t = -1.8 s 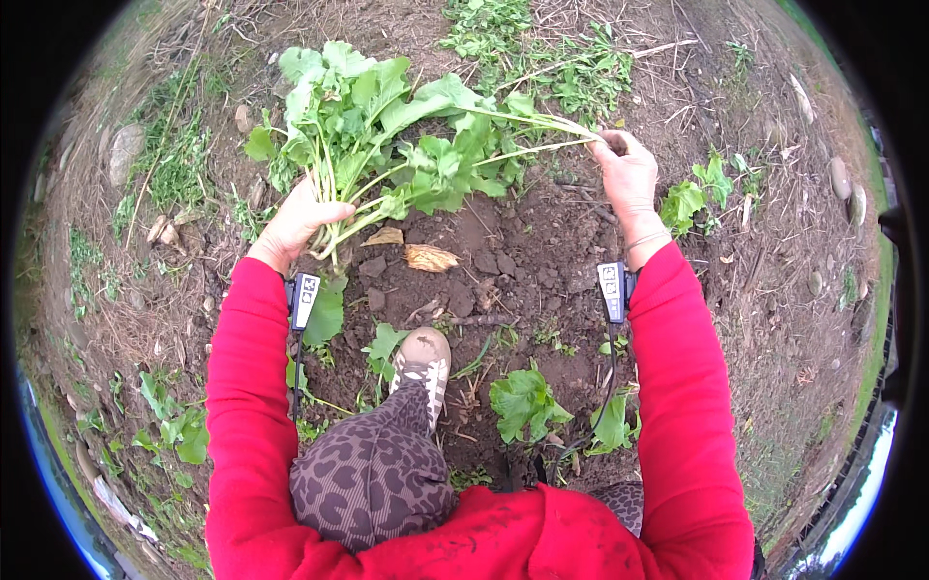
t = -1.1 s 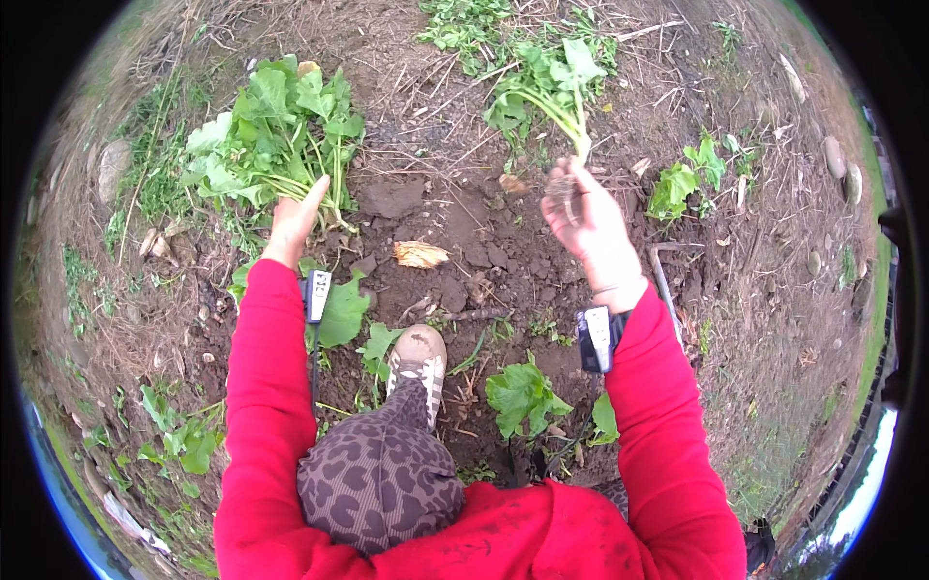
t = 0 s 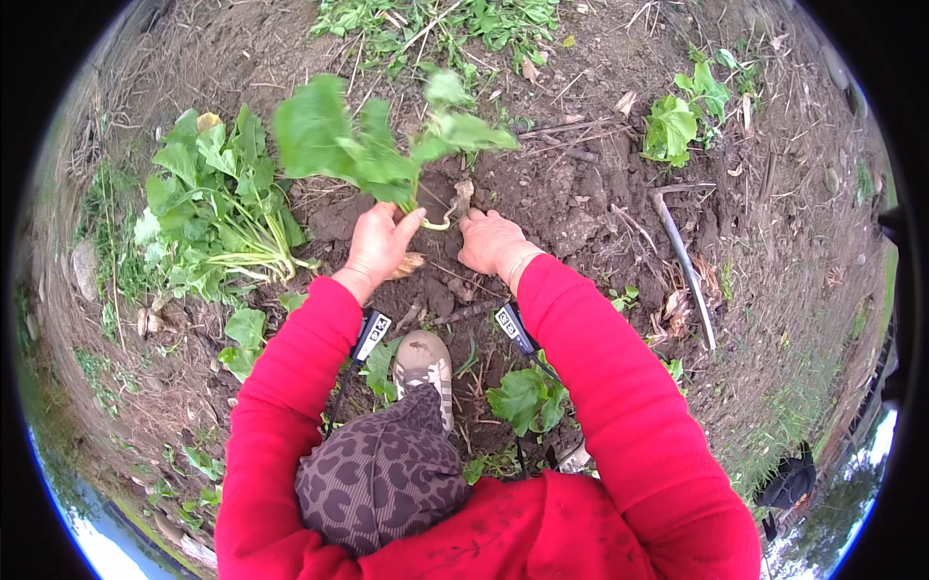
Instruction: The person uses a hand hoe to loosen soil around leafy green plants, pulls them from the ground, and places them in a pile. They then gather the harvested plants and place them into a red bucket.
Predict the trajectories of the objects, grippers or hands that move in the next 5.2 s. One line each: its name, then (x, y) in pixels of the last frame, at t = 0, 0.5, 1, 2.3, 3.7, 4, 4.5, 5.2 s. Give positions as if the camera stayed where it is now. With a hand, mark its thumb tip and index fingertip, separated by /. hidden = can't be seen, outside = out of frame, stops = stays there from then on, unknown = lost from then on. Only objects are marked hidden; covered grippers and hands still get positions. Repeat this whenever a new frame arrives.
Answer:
bunch of leafy green seedlings: (215, 203) (215, 203) (215, 203) (215, 203) (215, 203) (217, 194) (204, 188) (176, 252)
single leafy green seedling: (392, 152) (433, 210) (427, 224) (397, 221) (398, 229) stops
left hand: (419, 212)/(409, 212) (425, 227)/(429, 218) (439, 229)/(436, 217) (430, 234)/(419, 203) (287, 260)/(261, 263) (287, 224)/(250, 215) (273, 215)/(238, 214) (183, 323)/(197, 311)
right hand: (467, 252)/(468, 222) (542, 241)/(563, 205) (521, 233)/(561, 207) (477, 242)/(479, 230) (516, 228)/(513, 210) (622, 270)/(625, 262) (679, 306)/(687, 301) (679, 292)/(686, 291)

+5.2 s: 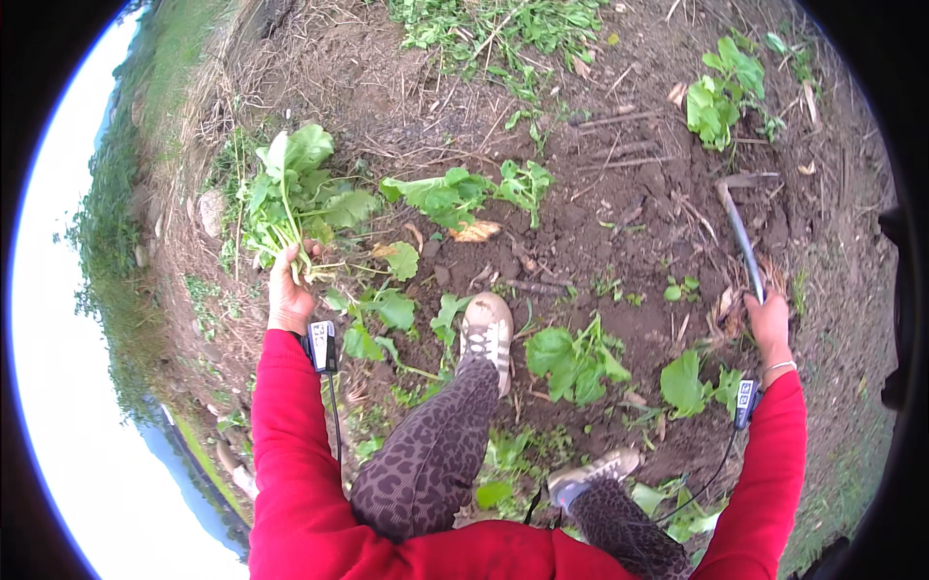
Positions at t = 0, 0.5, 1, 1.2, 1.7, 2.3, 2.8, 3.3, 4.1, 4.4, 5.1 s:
bunch of leafy green seedlings: (298, 196) (236, 258) (291, 330) (282, 311) (437, 189) hidden hidden hidden outside outside outside
metal hand hoe: (743, 244) (754, 435) outside outside outside outside outside outside outside outside outside
left hand: (293, 245)/(306, 241) (213, 341)/(232, 335) (225, 401)/(222, 351) (200, 404)/(212, 357) (254, 293)/(238, 221) unknown
right hand: (750, 299)/(759, 300) (748, 496)/(757, 493) outside outside outside outside outside outside outside outside outside

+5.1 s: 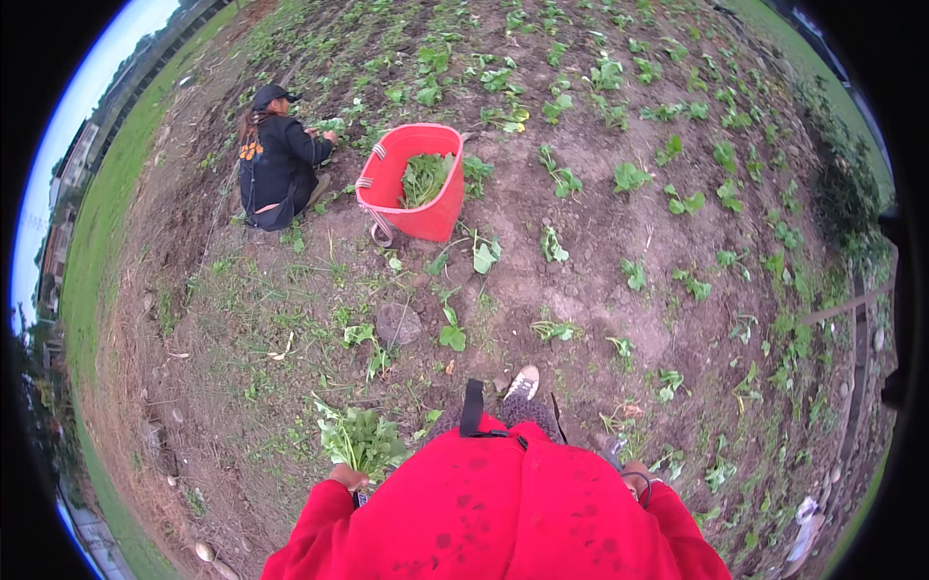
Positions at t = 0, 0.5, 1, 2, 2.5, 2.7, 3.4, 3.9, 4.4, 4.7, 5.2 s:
bunch of leafy green seedlings: (360, 441) (382, 395) (378, 317) (549, 353) (565, 364) (561, 373) (456, 329) (397, 252) (384, 177) (379, 144) (384, 115)
metal hand hoe: (615, 455) (603, 220) (537, 175) (442, 194) (443, 183) (432, 165) (563, 105) hidden hidden hidden hidden
red plastic bucket: (414, 183) (414, 183) (414, 183) (415, 184) (417, 179) (420, 176) (540, 89) (586, 103) (583, 93) (533, 42) outside
left hand: (366, 481)/(351, 483) (389, 431)/(376, 435) (395, 354)/(385, 362) (587, 322)/(597, 357) (608, 328)/(616, 368) (610, 340)/(617, 378) (492, 344)/(492, 363) (421, 267)/(415, 283) (390, 189)/(380, 203) (382, 149)/(372, 164) (388, 116)/(380, 130)
right hand: (612, 481)/(623, 483) (613, 246)/(613, 223) (552, 193)/(551, 191) (457, 179)/(458, 180) (457, 173)/(458, 173) (445, 154)/(446, 154) (578, 103)/(584, 107) (607, 132)/(620, 136) (594, 131)/(606, 135) (548, 67)/(560, 71) (496, 9)/(500, 13)

